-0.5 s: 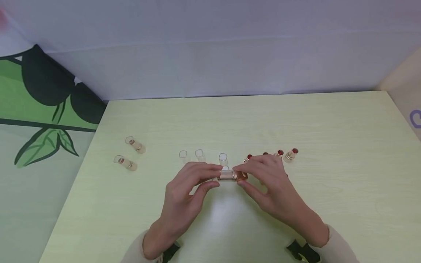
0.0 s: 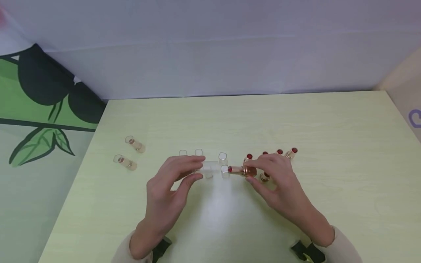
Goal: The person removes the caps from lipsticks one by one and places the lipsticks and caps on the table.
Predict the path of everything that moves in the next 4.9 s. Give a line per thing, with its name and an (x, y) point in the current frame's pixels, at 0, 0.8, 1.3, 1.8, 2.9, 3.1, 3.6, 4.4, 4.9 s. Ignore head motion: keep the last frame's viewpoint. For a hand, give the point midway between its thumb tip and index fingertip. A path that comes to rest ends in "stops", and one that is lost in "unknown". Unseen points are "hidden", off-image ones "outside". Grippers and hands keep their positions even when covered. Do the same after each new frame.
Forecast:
red lipstick in gold tube: (242, 171) (256, 150) (261, 144) (271, 140) (291, 152) (297, 155) (299, 159) stops
clear plastic lipstick cap: (208, 167) (185, 153) (186, 155) (187, 156) (182, 166) stops
left hand: (197, 169) (184, 152) (185, 154) (186, 155) (146, 154) (130, 156) (125, 158) (125, 154) (124, 152)
right hand: (240, 174) (252, 152) (255, 146) (262, 142) (284, 156) (290, 158) (294, 162) (289, 165) (289, 165)

